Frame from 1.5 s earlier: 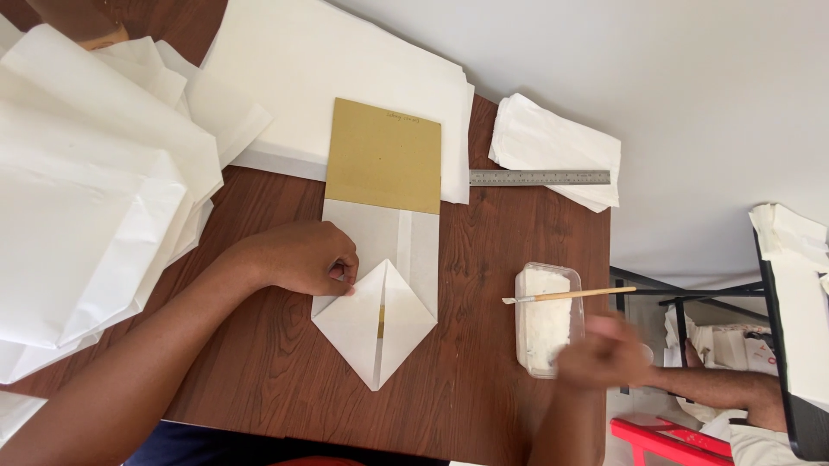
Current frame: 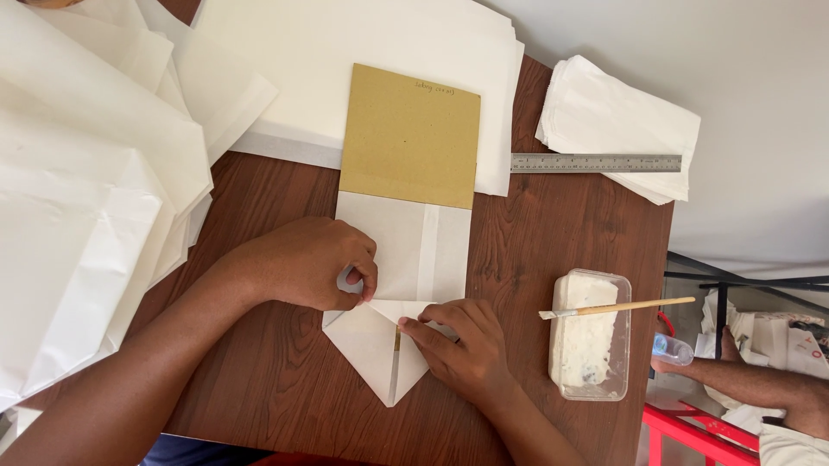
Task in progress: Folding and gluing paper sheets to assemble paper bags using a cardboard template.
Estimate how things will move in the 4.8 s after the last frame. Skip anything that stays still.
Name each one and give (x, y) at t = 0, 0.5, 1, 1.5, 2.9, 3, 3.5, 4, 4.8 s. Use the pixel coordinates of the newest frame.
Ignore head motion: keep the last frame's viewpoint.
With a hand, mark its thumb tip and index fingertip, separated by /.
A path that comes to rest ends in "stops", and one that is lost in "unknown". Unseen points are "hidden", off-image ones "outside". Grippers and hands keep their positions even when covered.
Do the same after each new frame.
white paper bag: (399, 278) (398, 280) (400, 283) (401, 281) (406, 300) (405, 303) (411, 302) (416, 314) (403, 268)
tan cardboard template: (411, 136) (410, 136) (412, 140) (411, 140) (429, 165) (434, 170) (447, 182) (464, 141) (419, 141)
left hand: (349, 292)/(359, 307) (350, 296)/(359, 308) (392, 325)/(362, 314) (394, 341)/(372, 306) (350, 294)/(369, 271) (342, 278)/(354, 243) (405, 327)/(384, 270) (388, 334)/(395, 331) (368, 263)/(372, 249)
right hand: (411, 318)/(404, 322) (405, 329)/(404, 339) (413, 332)/(412, 332) (432, 299)/(430, 289) (449, 350)/(415, 344) (461, 329)/(443, 317) (453, 313)/(460, 279) (462, 338)/(491, 287) (421, 356)/(466, 280)

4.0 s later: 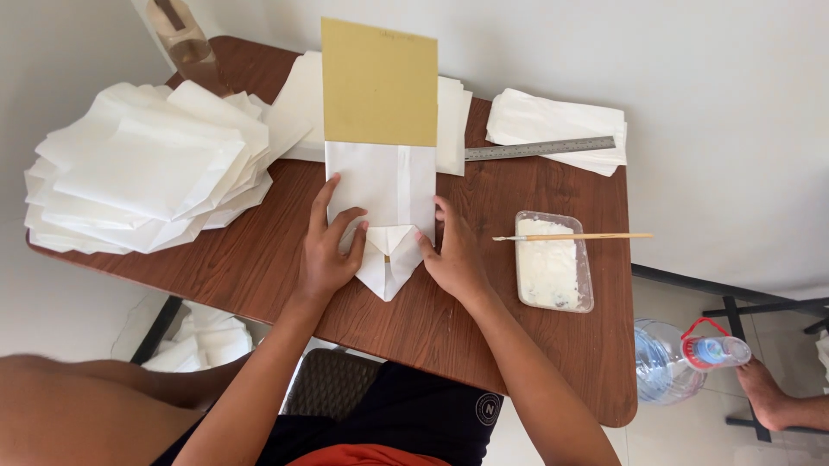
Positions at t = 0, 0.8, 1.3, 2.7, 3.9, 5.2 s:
white paper bag: (381, 211) (377, 194) (375, 181) (376, 176) (375, 189) (377, 186)
tan cardboard template: (380, 84) (369, 103) (373, 105) (394, 103) (364, 105) (366, 102)
wooden glue brush: (573, 236) (573, 236) (573, 236) (649, 233) (433, 225) (443, 223)
left hand: (362, 222)/(364, 215) (357, 197)/(358, 187) (361, 195)/(355, 171) (359, 218)/(378, 206) (386, 215)/(386, 163) (388, 213)/(388, 160)
right hand: (420, 237)/(437, 201) (395, 258)/(420, 198) (650, 262)/(643, 265) (678, 235)/(656, 249) (465, 229)/(456, 240) (461, 230)/(453, 238)

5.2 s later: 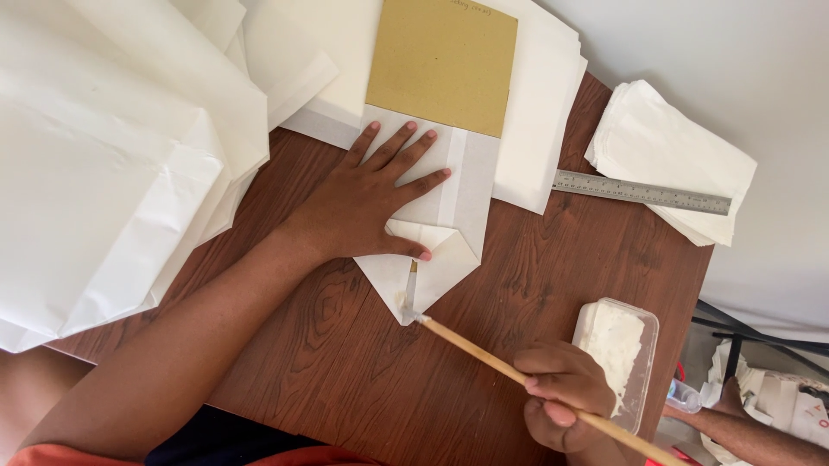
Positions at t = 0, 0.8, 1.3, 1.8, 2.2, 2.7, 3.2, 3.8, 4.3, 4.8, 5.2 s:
white paper bag: (422, 210) (421, 211) (421, 214) (421, 212) (423, 212) (422, 212) (422, 211) (420, 209) (418, 206) (411, 199) (409, 199)
tan cardboard template: (442, 62) (443, 64) (444, 67) (446, 65) (447, 68) (447, 67) (447, 68) (447, 64) (465, 77) (480, 89) (477, 87)
wooden glue brush: (544, 391) (584, 339) (511, 424) (558, 407) (581, 412) (571, 404) (545, 408) (548, 419) outside outside outside
left hand: (430, 260)/(447, 171) (429, 263)/(447, 174) (425, 262)/(446, 175) (427, 260)/(446, 173) (428, 259)/(446, 173) (428, 259)/(446, 173) (428, 258)/(447, 173) (427, 258)/(446, 172) (411, 257)/(441, 176) (405, 255)/(437, 170) (402, 255)/(435, 170)
right hand: (567, 409)/(538, 385) (620, 351)/(589, 345) (551, 449)/(549, 453) (598, 445)/(568, 412) (614, 439)/(579, 409) (582, 418)/(545, 392) (586, 457)/(559, 423) (569, 440)/(536, 411) outside/(805, 456) outside/(788, 427) outside/(795, 422)

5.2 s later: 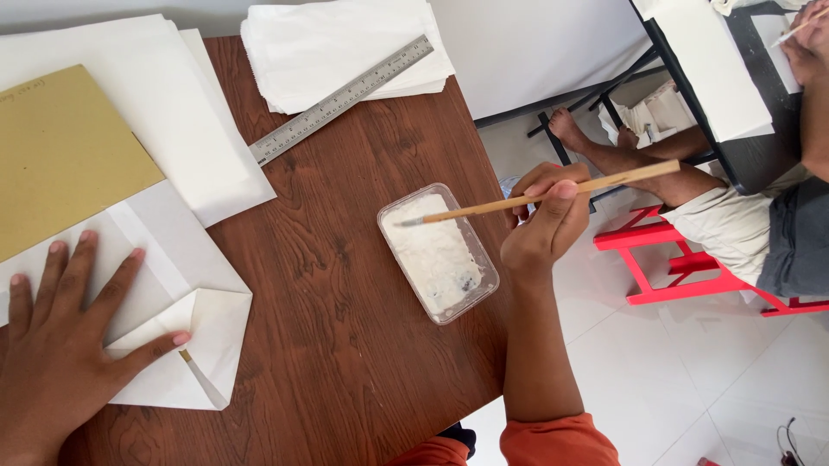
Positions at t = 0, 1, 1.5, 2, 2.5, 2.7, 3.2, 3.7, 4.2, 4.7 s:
white paper bag: (129, 298) (145, 304) (147, 304) (146, 305) (145, 304) (147, 305) (147, 304) (152, 302) (151, 303) (144, 300)
tan cardboard template: (65, 158) outside (0, 174) outside outside outside outside outside outside (8, 175)
wooden glue brush: (538, 195) (360, 282) (351, 338) (334, 368) (331, 381) (325, 373) (332, 384) (320, 367) (423, 240) (443, 209)
left hand: (179, 342)/(133, 250) (190, 335)/(136, 252) (190, 334)/(134, 252) (190, 334)/(134, 253) (190, 335)/(132, 254) (191, 335)/(135, 255) (192, 334)/(136, 254) (196, 332)/(140, 251) (201, 341)/(139, 251) (184, 331)/(140, 255)
right hand: (568, 184)/(530, 191) (432, 235)/(414, 252) (414, 332)/(396, 317) (405, 361)/(383, 347) (412, 364)/(382, 359) (398, 360)/(371, 353) (411, 362)/(384, 360) (379, 345)/(349, 347) (484, 182)/(464, 215) (473, 155)/(465, 185)

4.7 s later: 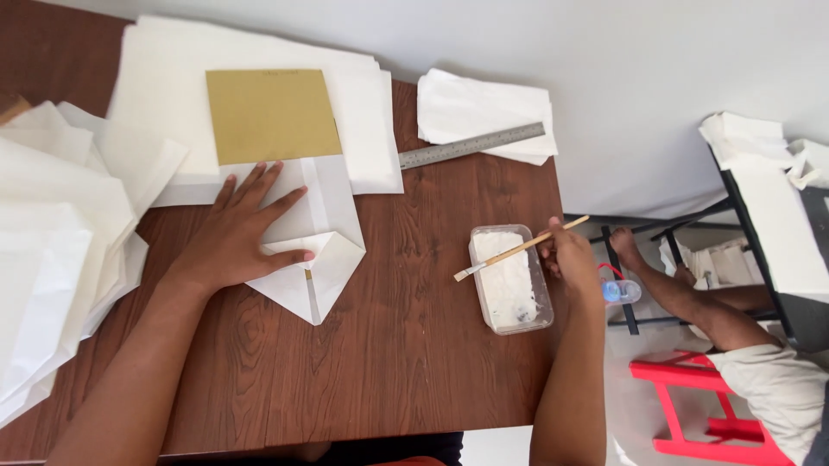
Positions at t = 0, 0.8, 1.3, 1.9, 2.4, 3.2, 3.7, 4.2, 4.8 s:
tan cardboard template: (273, 116) (268, 122) (265, 125) (258, 114) (244, 113) (267, 121) (262, 122) stops
right hand: (556, 217)/(541, 240) (530, 223)/(536, 243) (579, 222)/(571, 242) (316, 320)/(324, 319) (325, 314)/(327, 312) (337, 304)/(342, 302) (330, 306)/(330, 301) stops

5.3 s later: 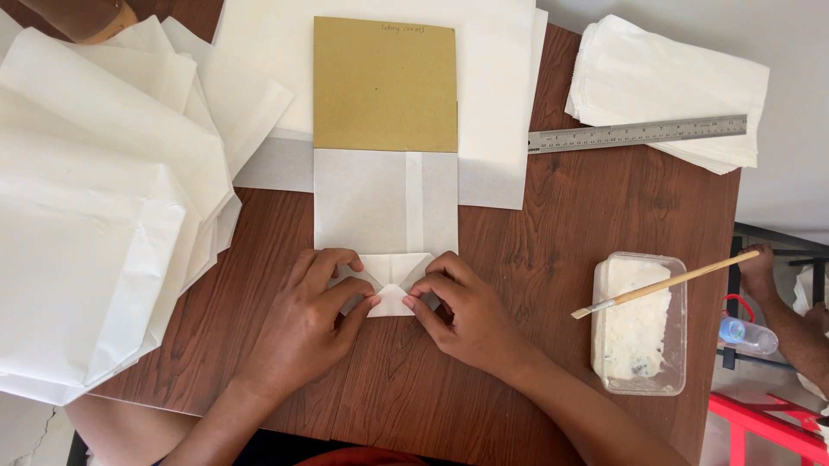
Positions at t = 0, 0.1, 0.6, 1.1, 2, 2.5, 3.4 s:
white paper bag: (386, 233) (386, 232) (385, 232) (383, 235) (389, 273) (389, 317) (427, 391)
tan cardboard template: (385, 85) (386, 84) (382, 85) (378, 88) (392, 135) (387, 181) (410, 270)
left hand: (370, 295)/(364, 297) (370, 293)/(364, 294) (371, 286)/(362, 291) (374, 279)/(368, 259) (368, 387)/(366, 335) (382, 445)/(366, 383) outside
right hand: (408, 301)/(413, 298) (407, 298)/(414, 296) (404, 291)/(418, 287) (399, 288)/(407, 252) (422, 343)/(423, 327) (415, 454)/(423, 438) outside/(391, 465)

